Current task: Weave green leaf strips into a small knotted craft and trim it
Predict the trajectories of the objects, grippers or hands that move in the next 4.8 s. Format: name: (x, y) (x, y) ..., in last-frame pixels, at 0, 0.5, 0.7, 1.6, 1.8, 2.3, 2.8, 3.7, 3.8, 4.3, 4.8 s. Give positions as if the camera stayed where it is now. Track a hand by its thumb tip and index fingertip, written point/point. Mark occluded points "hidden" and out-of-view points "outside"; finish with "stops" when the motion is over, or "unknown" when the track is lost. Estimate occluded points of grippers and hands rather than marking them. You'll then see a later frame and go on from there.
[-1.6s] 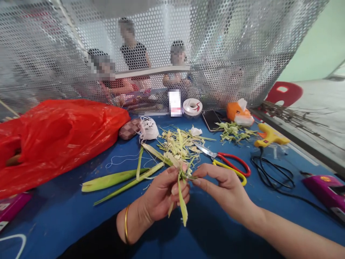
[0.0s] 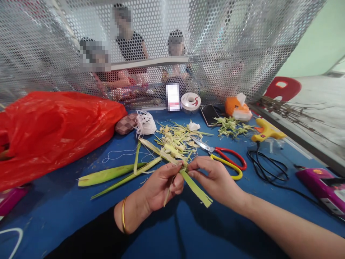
woven green leaf-strip knot: (183, 170) (183, 170) (183, 169) (179, 163) (178, 163) (173, 162) (180, 165) (187, 185) (188, 186) (175, 170) (171, 169)
left hand: (184, 164)/(185, 171) (185, 163)/(186, 169) (185, 163)/(188, 166) (180, 159)/(184, 162) (179, 159)/(182, 158) (174, 157)/(179, 159) (179, 170)/(187, 162) (199, 187)/(202, 193) (201, 193)/(203, 198) (183, 160)/(187, 164) (177, 158)/(182, 161)
right hand: (189, 170)/(190, 178) (185, 175)/(190, 178) (189, 172)/(190, 181) (197, 153)/(193, 165) (187, 170)/(190, 177) (213, 140)/(199, 150) (221, 135)/(205, 145) (189, 179)/(184, 171) (180, 181)/(178, 174) (183, 191)/(171, 185) (179, 193)/(170, 191)

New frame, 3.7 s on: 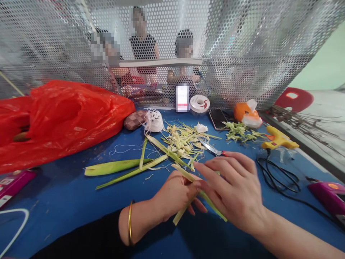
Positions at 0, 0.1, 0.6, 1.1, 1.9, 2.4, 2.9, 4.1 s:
woven green leaf-strip knot: (196, 183) (197, 184) (185, 167) (180, 165) (181, 168) (190, 169) (187, 168) (186, 170)
left hand: (208, 187)/(210, 193) (209, 193)/(211, 198) (193, 158)/(196, 162) (187, 155)/(192, 159) (192, 159)/(192, 161) (193, 161)/(197, 163) (191, 161)/(194, 165) (193, 161)/(196, 162)
right hand: (200, 176)/(195, 168) (190, 178)/(187, 170) (194, 188)/(181, 180) (187, 190)/(178, 187) (186, 180)/(180, 182) (194, 166)/(197, 169) (195, 169)/(193, 164) (191, 171)/(191, 175)

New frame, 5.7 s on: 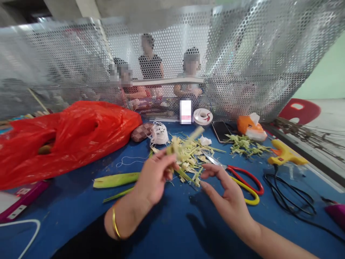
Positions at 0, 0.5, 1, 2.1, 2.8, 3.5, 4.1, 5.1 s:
woven green leaf-strip knot: (176, 147) (191, 182) (194, 183) (195, 184) (195, 184) (197, 187) (199, 197) (191, 188)
left hand: (176, 152)/(175, 147) (196, 187)/(199, 180) (195, 187)/(194, 181) (198, 189)/(200, 187) (200, 190)/(200, 190) (199, 190)/(199, 179) (205, 202)/(206, 200) (203, 187)/(199, 189)
right hand: (204, 180)/(204, 167) (206, 180)/(201, 179) (201, 185)/(204, 195) (196, 181)/(204, 184) (194, 185)/(200, 186) (195, 184)/(202, 189) (199, 181)/(204, 186) (200, 175)/(203, 187)

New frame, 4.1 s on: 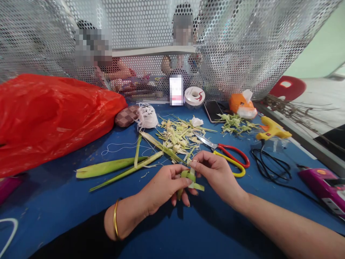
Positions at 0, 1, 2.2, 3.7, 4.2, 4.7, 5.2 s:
woven green leaf-strip knot: (189, 178) (181, 170) (179, 163) (174, 148) (177, 150) (180, 161) (184, 165)
left hand: (195, 182)/(196, 180) (193, 169)/(189, 170) (188, 164)/(183, 167) (182, 143)/(182, 144) (182, 146)/(180, 150) (188, 153)/(190, 163) (193, 167)/(194, 175)
right hand: (189, 162)/(194, 167) (189, 157)/(193, 168) (178, 174)/(179, 185) (176, 141)/(182, 150) (184, 142)/(188, 151) (177, 147)/(186, 153) (180, 149)/(185, 154)

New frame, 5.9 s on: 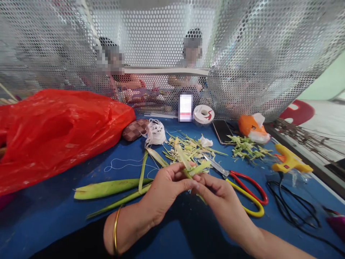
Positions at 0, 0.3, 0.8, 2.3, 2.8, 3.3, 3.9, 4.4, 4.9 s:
left hand: (201, 181)/(197, 164) (198, 177)/(193, 165) (194, 173)/(187, 162) (194, 170)/(198, 167) (190, 164)/(189, 159) (200, 177)/(193, 159) (195, 172)/(188, 158) (196, 172)/(188, 164) (198, 177)/(189, 161)
right hand: (192, 182)/(197, 197) (193, 183)/(203, 202) (190, 187)/(201, 204) (201, 183)/(202, 197) (204, 176)/(203, 178) (185, 186)/(184, 189) (189, 190)/(193, 206) (187, 191)/(189, 206) (187, 192)/(192, 210)

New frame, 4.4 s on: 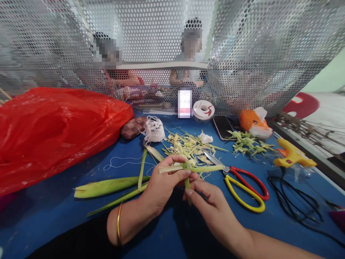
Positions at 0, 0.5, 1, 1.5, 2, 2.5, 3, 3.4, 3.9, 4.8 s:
woven green leaf-strip knot: (187, 168) (189, 175) (189, 175) (184, 168) (197, 188) (199, 189) (197, 189) (197, 192) (189, 176) (189, 176)
left hand: (194, 169)/(186, 161) (197, 175)/(188, 158) (196, 175)/(190, 163) (190, 169)/(188, 170) (207, 184)/(199, 189) (212, 190)/(200, 191) (204, 182)/(200, 194) (207, 191)/(198, 196) (204, 186)/(195, 178) (201, 182)/(192, 174)
right hand: (185, 189)/(188, 203) (185, 190)/(191, 207) (185, 190)/(196, 208) (182, 207)/(191, 219) (196, 170)/(198, 179) (201, 169)/(203, 178) (199, 168)/(203, 181) (199, 170)/(202, 180) (196, 180)/(202, 194) (197, 178)/(203, 192)

